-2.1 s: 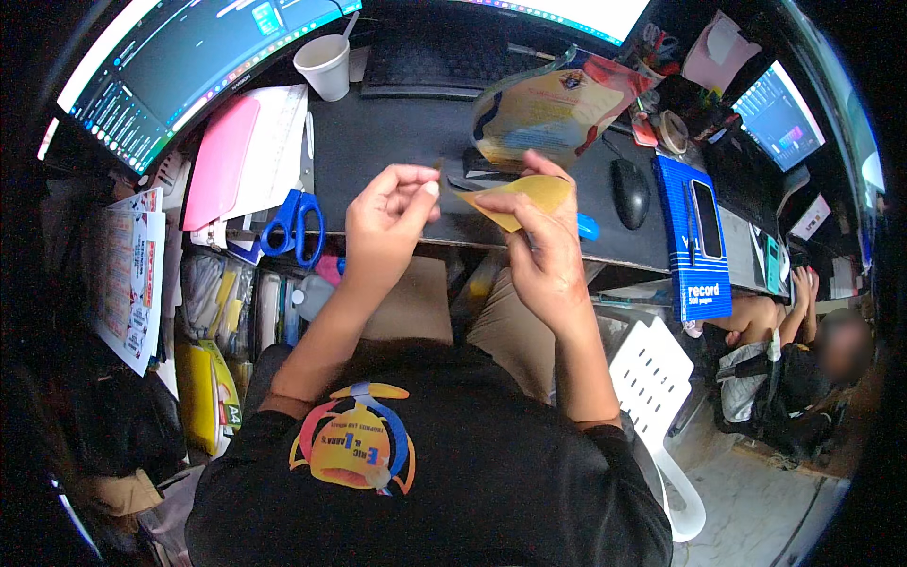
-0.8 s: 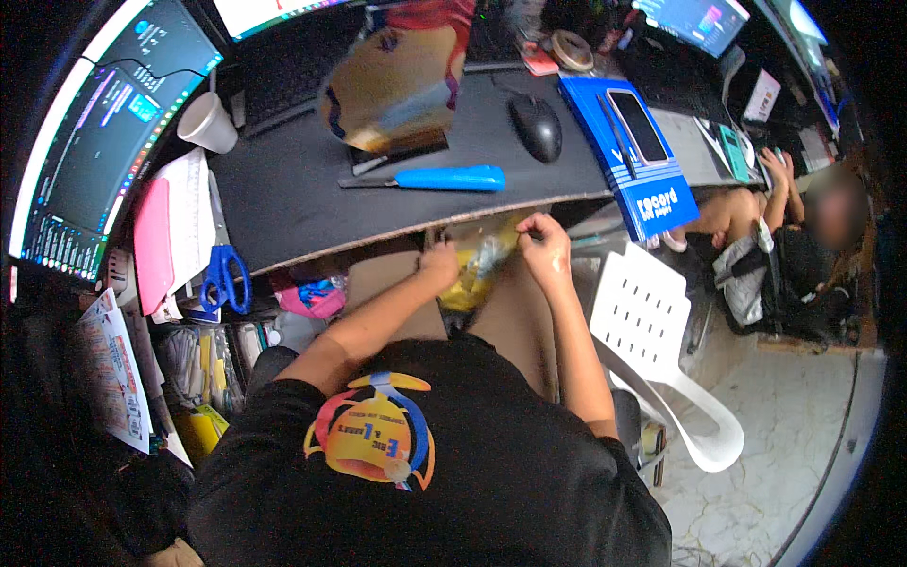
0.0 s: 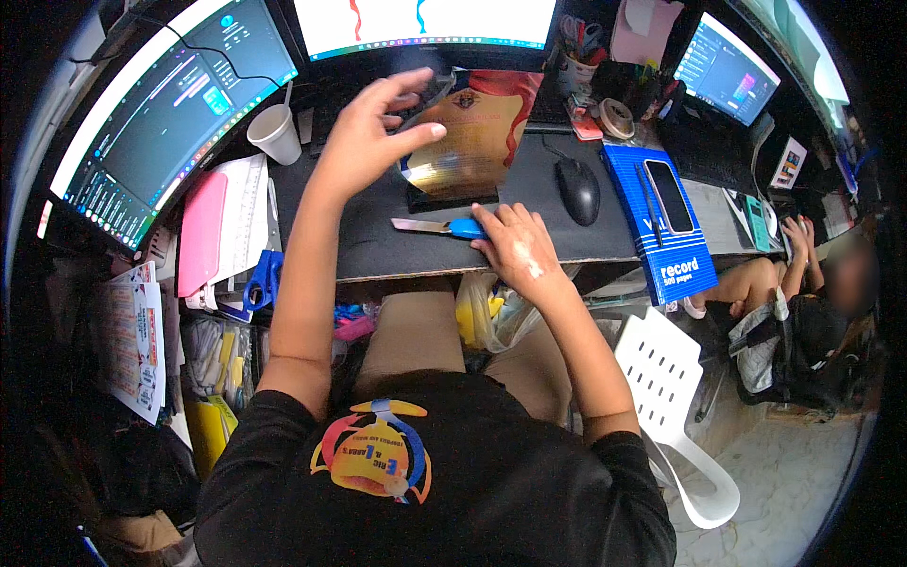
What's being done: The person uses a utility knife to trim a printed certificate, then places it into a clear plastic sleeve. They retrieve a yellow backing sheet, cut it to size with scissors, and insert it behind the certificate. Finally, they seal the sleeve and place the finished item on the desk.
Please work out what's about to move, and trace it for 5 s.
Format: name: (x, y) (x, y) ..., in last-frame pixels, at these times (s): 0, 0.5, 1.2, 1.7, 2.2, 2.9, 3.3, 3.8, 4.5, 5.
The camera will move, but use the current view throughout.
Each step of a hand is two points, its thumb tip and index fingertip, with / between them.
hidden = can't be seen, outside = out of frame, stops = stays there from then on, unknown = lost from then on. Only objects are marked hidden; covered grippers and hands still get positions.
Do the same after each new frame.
glass award plaque with gold print: (462, 139) (460, 148) (454, 159) (455, 161) (452, 164) (459, 171) (462, 168) (465, 170) (462, 170) (456, 170)
blue utility knife: (456, 227) (527, 185) (492, 111) (491, 104) (488, 122) (481, 118) (483, 109) (484, 111) (481, 109) (476, 108)
left hand: (439, 126)/(427, 77) (462, 139)/(445, 110) (465, 107)/(467, 70) (462, 98)/(468, 76) (459, 104)/(463, 83) (458, 101)/(458, 89) (460, 97)/(457, 83) (463, 96)/(458, 96) (460, 93)/(456, 93) (457, 90)/(451, 93)
right hand: (478, 246)/(481, 211) (521, 209)/(540, 177) (485, 128)/(517, 105) (483, 123)/(513, 92) (501, 118)/(473, 142) (484, 130)/(491, 144) (489, 120)/(490, 137) (477, 124)/(497, 134) (478, 121)/(485, 133) (474, 119)/(476, 139)

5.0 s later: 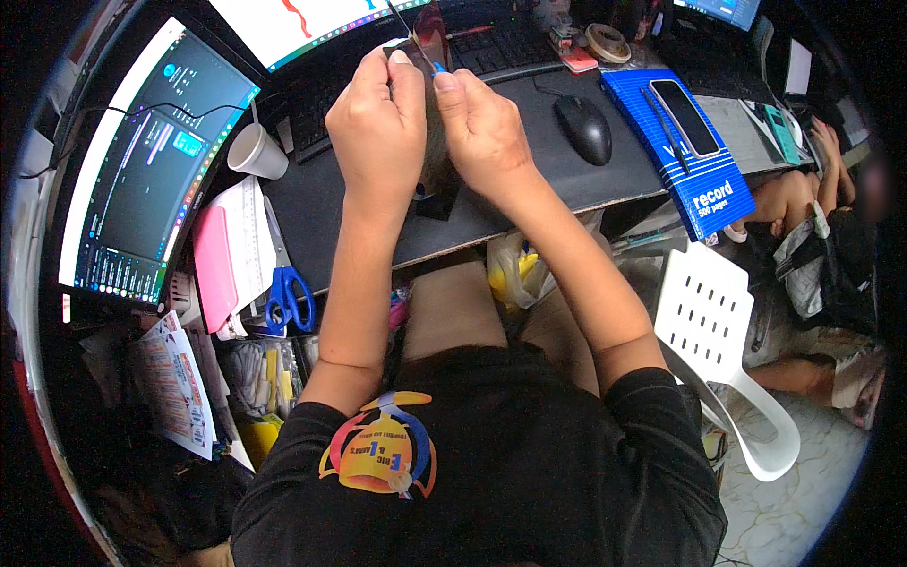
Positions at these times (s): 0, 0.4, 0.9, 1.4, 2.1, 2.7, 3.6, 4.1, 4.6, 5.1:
glass award plaque with gold print: (435, 139) (435, 136) (435, 133) (432, 122) (433, 123) (435, 124) (438, 124) (404, 106) (404, 97) (409, 95)
blue utility knife: (438, 68) (442, 69) (448, 70) (455, 77) (462, 99) (471, 133) (469, 189) (545, 148) (511, 132) (520, 141)
curved gold sheet offcut: hidden hidden hidden (499, 174) (499, 174) (499, 174) (499, 174) (499, 174) (499, 174) (558, 184)
left hand: (404, 56)/(401, 60) (404, 57)/(401, 56) (403, 57)/(403, 55) (404, 52)/(402, 61) (400, 56)/(404, 60) (396, 54)/(395, 68) (398, 54)/(398, 64) (358, 41)/(365, 37) (336, 42)/(378, 38) (350, 65)/(368, 56)
right hand: (436, 80)/(450, 100) (440, 81)/(450, 104) (446, 81)/(453, 106) (455, 83)/(447, 113) (468, 90)/(447, 130) (470, 112)/(453, 158) (468, 151)/(453, 198) (535, 124)/(526, 167) (507, 147)/(526, 134) (487, 236)/(502, 180)

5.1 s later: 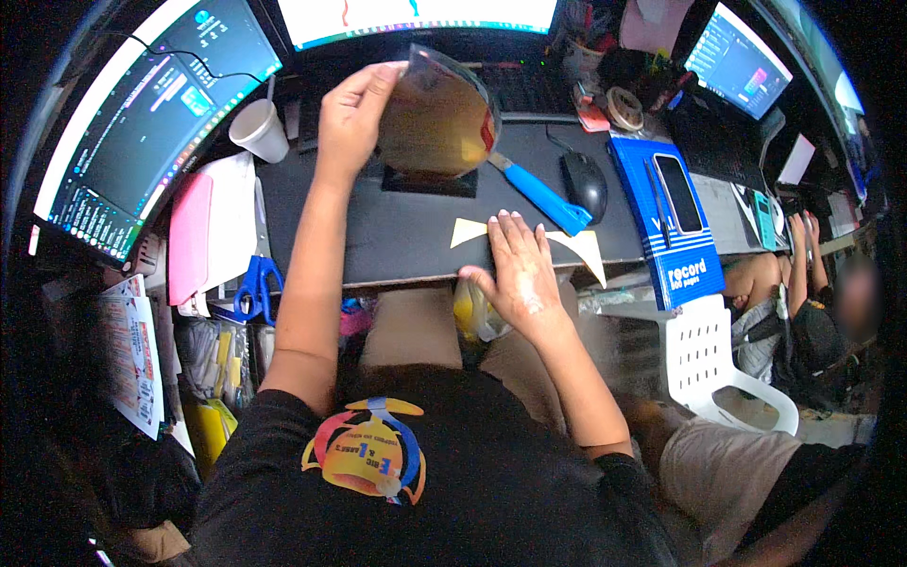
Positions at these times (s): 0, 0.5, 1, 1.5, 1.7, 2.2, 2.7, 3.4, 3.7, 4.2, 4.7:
glass award plaque with gold print: (435, 119) (430, 121) (430, 121) (430, 121) (430, 121) (430, 121) (430, 140) (431, 211) (415, 215) (407, 215) (393, 212)
curved gold sheet offcut: (546, 234) (560, 272) (552, 318) (524, 285) hidden hidden hidden hidden hidden hidden hidden
clear plastic bag with yellow scraps: (482, 312) (482, 312) (482, 312) (492, 300) (490, 306) (467, 313) (437, 322) stops
left hand: (389, 72)/(406, 67) (509, 278)/(511, 350) (529, 314)/(544, 322) (513, 326)/(511, 295) (489, 363)/(493, 344) (441, 217)/(445, 192) (415, 113)/(413, 103) (385, 196)/(405, 177) (384, 208)/(394, 180) (374, 205)/(388, 185) (364, 202)/(375, 177)
right hand: (470, 270)/(496, 220) (563, 310)/(572, 298) (538, 330)/(537, 334) (539, 278)/(545, 276) (508, 278)/(512, 272) (506, 316)/(498, 305) (505, 198)/(517, 170) (476, 279)/(470, 238) (463, 270)/(451, 236) (464, 283)/(448, 244) (466, 239)/(487, 172)

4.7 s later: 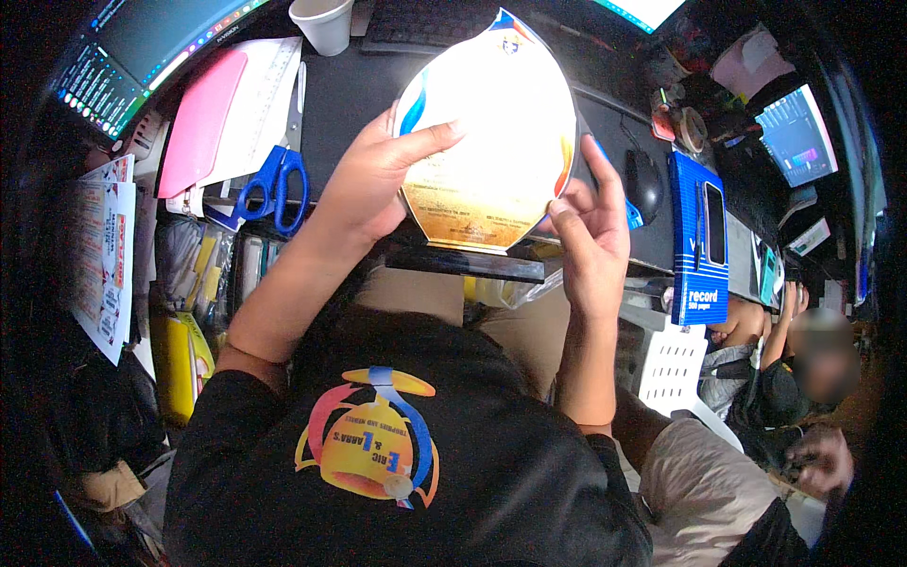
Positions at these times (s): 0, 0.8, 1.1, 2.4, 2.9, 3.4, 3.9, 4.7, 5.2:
glass award plaque with gold print: (482, 146) (518, 172) (538, 215) (564, 294) (557, 300) (554, 301) (554, 297) (549, 289) (550, 291)
left hand: (461, 124)/(471, 102) (488, 170)/(492, 126) (511, 213)/(515, 167) (537, 304)/(541, 238) (538, 311)/(549, 246) (535, 307)/(545, 253) (532, 302)/(542, 250) (527, 298)/(542, 239) (531, 301)/(545, 246)
right hand: (552, 202)/(586, 142) (614, 132)/(626, 85) (653, 137)/(645, 103) (666, 203)/(661, 166) (664, 210)/(653, 182) (658, 206)/(654, 184) (645, 207)/(656, 180) stops

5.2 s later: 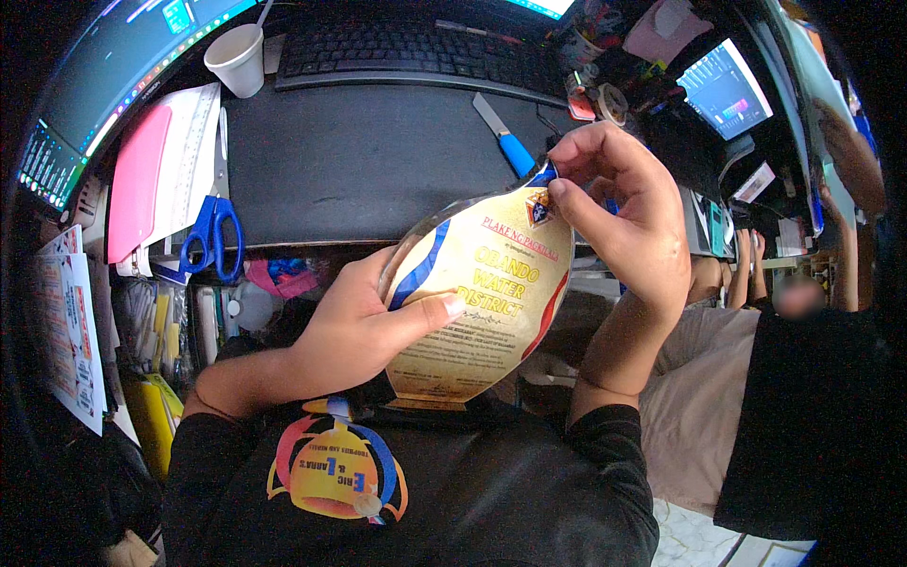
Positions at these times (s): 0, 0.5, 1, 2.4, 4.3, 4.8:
glass award plaque with gold print: (479, 291) (481, 292) (484, 297) (476, 291) (443, 123) (643, 180)
right hand: (561, 189)/(562, 161) (561, 188)/(563, 157) (563, 189)/(565, 161) (554, 167)/(563, 160) (499, 151)/(507, 120) (668, 216)/(682, 197)

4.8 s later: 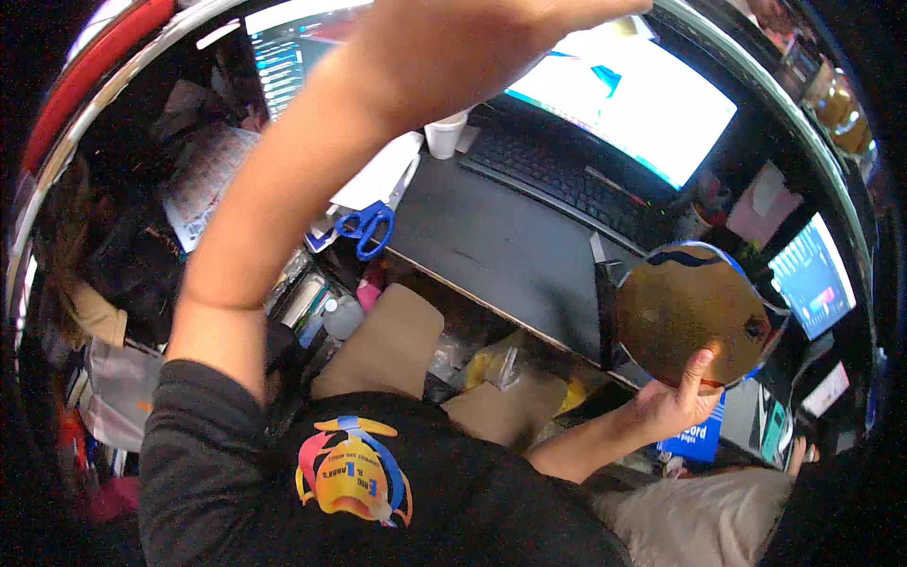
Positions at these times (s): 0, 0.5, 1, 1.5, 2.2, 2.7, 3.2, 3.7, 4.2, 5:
glass award plaque with gold print: (690, 318) (735, 411) (664, 376) (513, 380) (486, 387) (495, 384) (496, 393) (497, 395) (493, 389) (491, 383)
transparent printed certificate sheet: (602, 35) (497, 252) stops
left hand: outside (447, 271)/(469, 268) (427, 258)/(439, 229) (494, 366)/(526, 356) (495, 319)/(554, 389) (513, 338)/(555, 401) (513, 342)/(554, 419) (519, 357)/(554, 423) (511, 348)/(547, 421) (507, 342)/(545, 408)
right hand: (703, 351)/(724, 342) (737, 448)/(756, 448) (681, 417)/(708, 390) (570, 381)/(580, 356) (559, 370)/(575, 345) (577, 318)/(570, 312) (584, 320)/(566, 315) (582, 321)/(563, 318) (572, 318)/(564, 312) (570, 324)/(571, 312)

